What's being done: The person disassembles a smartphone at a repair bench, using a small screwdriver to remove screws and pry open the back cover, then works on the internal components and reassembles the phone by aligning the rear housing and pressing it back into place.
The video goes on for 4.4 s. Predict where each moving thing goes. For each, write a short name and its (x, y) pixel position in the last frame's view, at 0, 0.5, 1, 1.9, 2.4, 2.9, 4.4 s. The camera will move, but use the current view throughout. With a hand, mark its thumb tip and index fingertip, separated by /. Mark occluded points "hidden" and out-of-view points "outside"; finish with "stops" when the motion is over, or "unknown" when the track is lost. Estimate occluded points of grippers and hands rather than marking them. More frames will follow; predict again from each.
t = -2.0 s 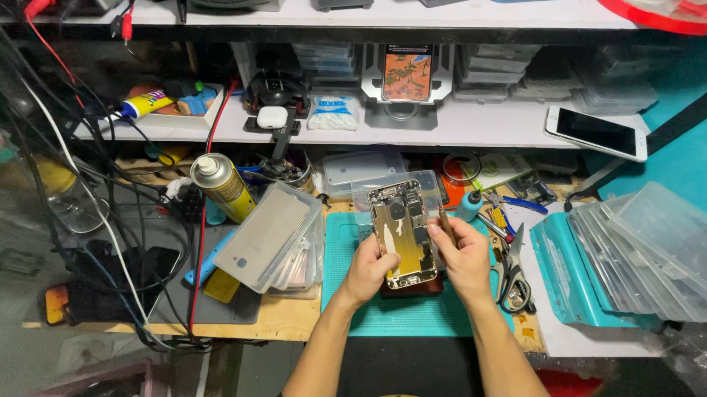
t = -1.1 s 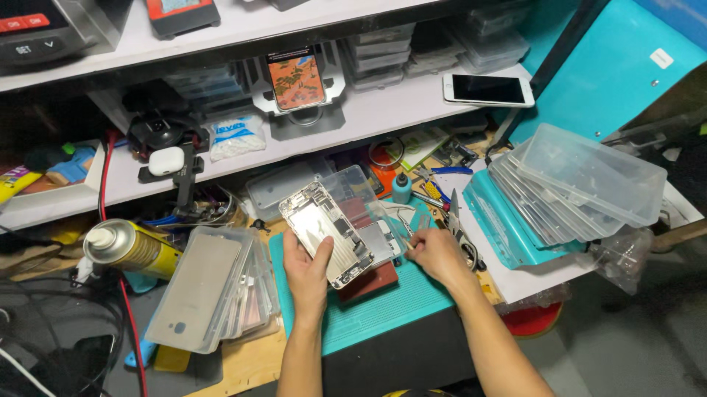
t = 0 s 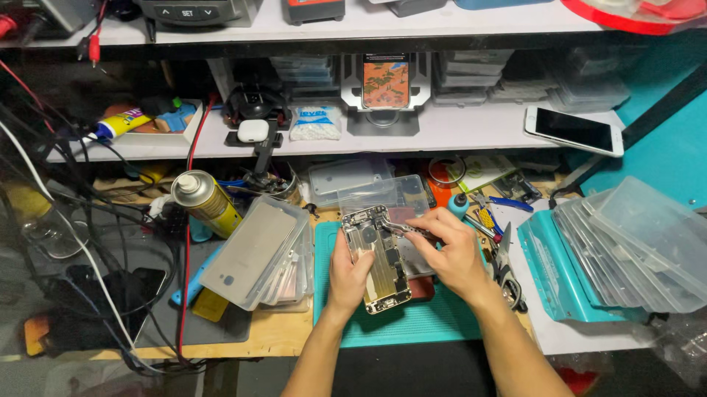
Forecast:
opened smartphone housing: (377, 259) (385, 260) (383, 260) (388, 258) (388, 259) (388, 258) (350, 237)
curved metal tweezers: (413, 230) (418, 231) (430, 234) (430, 230) (420, 227) (419, 226) (476, 233)
left hand: (370, 250)/(364, 223) (379, 245)/(375, 228) (377, 243)/(373, 227) (384, 244)/(376, 238) (382, 244)/(377, 232) (382, 242)/(378, 229) (343, 224)/(334, 208)
right hand: (411, 236)/(411, 221) (414, 234)/(417, 225) (419, 235)/(422, 225) (425, 226)/(424, 222) (423, 227)/(417, 228) (424, 229)/(420, 228) (469, 224)/(470, 222)

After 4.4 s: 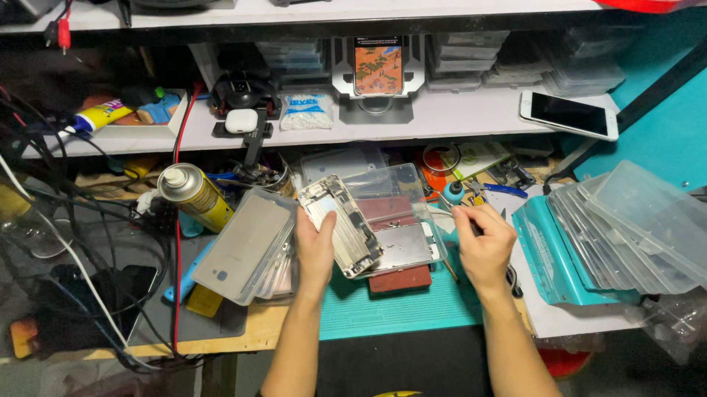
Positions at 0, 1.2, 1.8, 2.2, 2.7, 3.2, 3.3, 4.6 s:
opened smartphone housing: (340, 226) (356, 225) (375, 226) (393, 232) (398, 237) (396, 246) stops
curved metal tweezers: (464, 218) (454, 224) (429, 216) (423, 211) (425, 216) (418, 220) (417, 220) (418, 214)
left hand: (332, 213)/(324, 197) (350, 220)/(341, 200) (368, 219)/(365, 198) (389, 225)/(387, 206) (393, 230)/(393, 215) (382, 214)/(384, 218) (379, 210)/(382, 222) (379, 204)/(379, 217)
right hand: (457, 209)/(458, 207) (451, 223)/(454, 222) (425, 220)/(421, 208) (422, 212)/(417, 201) (424, 215)/(417, 207) (419, 218)/(412, 211) (418, 219)/(411, 212) (418, 212)/(411, 204)

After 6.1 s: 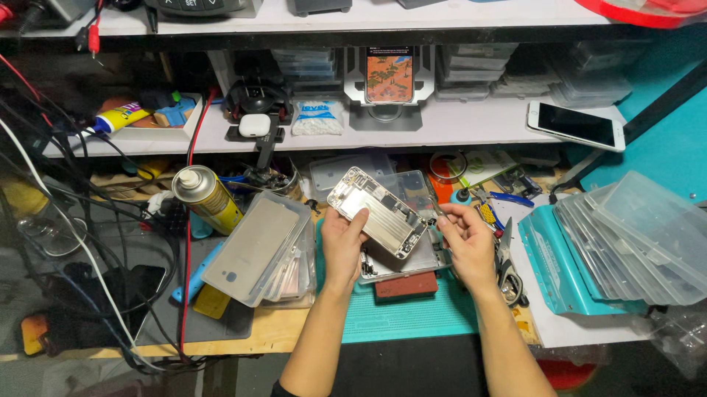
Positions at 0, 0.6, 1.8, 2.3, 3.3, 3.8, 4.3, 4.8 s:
opened smartphone housing: (377, 212) (373, 217) (376, 230) (376, 232) (372, 235) (368, 236) (372, 231) (374, 230)
curved metal tweezers: (440, 214) (434, 219) (434, 234) (434, 234) (428, 235) (422, 232) (416, 235) (417, 235)
left hand: (364, 209)/(356, 195) (371, 214)/(368, 208) (373, 222)/(373, 214) (373, 224)/(373, 214) (376, 229)/(377, 221) (372, 226)/(370, 218) (375, 219)/(372, 215) (378, 218)/(374, 216)
right hand: (440, 220)/(439, 208) (425, 228)/(421, 227) (424, 230)/(420, 219) (421, 232)/(416, 219) (421, 236)/(416, 224) (415, 234)/(411, 222) stops

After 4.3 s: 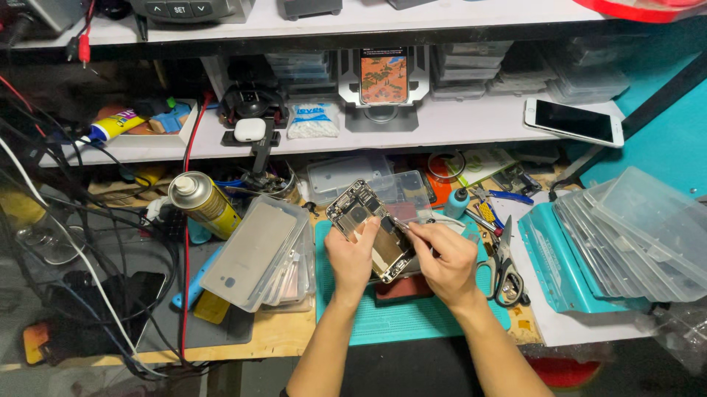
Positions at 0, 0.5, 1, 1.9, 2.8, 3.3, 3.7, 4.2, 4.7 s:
opened smartphone housing: (371, 232) (373, 230) (372, 233) (376, 230) (373, 229) (330, 223) (343, 223) (350, 219) (356, 215)
curved metal tweezers: (415, 235) (416, 235) (420, 234) (422, 232) (461, 218) (451, 236) (447, 231) (414, 232) (422, 233)
left hand: (374, 219)/(371, 216) (377, 218)/(374, 216) (376, 223)/(376, 217) (379, 222)/(376, 217) (376, 218)/(373, 215) (331, 214)/(323, 205) (343, 219)/(334, 204) (361, 214)/(352, 210) (365, 213)/(359, 206)
right hand: (412, 233)/(414, 225) (413, 231)/(414, 222) (417, 233)/(415, 225) (419, 229)/(419, 221) (456, 211)/(458, 207) (448, 234)/(449, 229) (445, 232)/(446, 222) (402, 230)/(405, 219) (411, 229)/(408, 218)

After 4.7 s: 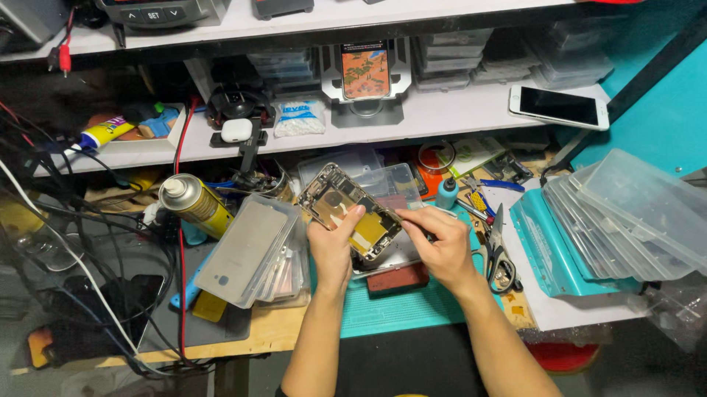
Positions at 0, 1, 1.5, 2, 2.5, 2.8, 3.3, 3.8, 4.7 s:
opened smartphone housing: (350, 212) (363, 205) (365, 210) (370, 219) (372, 222) (362, 215) (345, 204) stops
left hand: (359, 209)/(353, 202) (372, 207)/(368, 198) (373, 210)/(370, 202) (378, 219)/(377, 210) (380, 222)/(378, 213) (370, 212)/(367, 202) (347, 202)/(343, 191) (347, 200)/(346, 191) (347, 204)/(349, 195)
right hand: (405, 222)/(400, 211) (421, 227)/(410, 215) (423, 231)/(411, 220) (417, 233)/(410, 225) (415, 236)/(408, 231) (418, 234)/(408, 223) (426, 223)/(421, 213) (432, 225)/(428, 216) (401, 236)/(397, 224)

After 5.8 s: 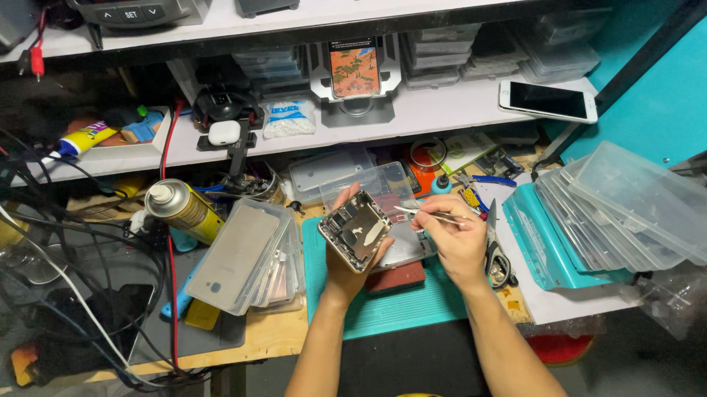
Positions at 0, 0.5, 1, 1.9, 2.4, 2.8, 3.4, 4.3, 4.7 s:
opened smartphone housing: (355, 228) (374, 235) (385, 238) (372, 239) (367, 236) (370, 236) (353, 233) (362, 231) (365, 234)
curved metal tweezers: (433, 216) (409, 230) (402, 226) (415, 216) (420, 239) (416, 250) (432, 229) (403, 227) (398, 235)
right hand: (423, 216)/(425, 205) (396, 226)/(397, 216) (394, 224)/(394, 212) (408, 220)/(406, 209) (410, 236)/(407, 225) (407, 245)/(400, 232) (431, 223)/(425, 220) (405, 234)/(402, 221) (404, 235)/(401, 219)

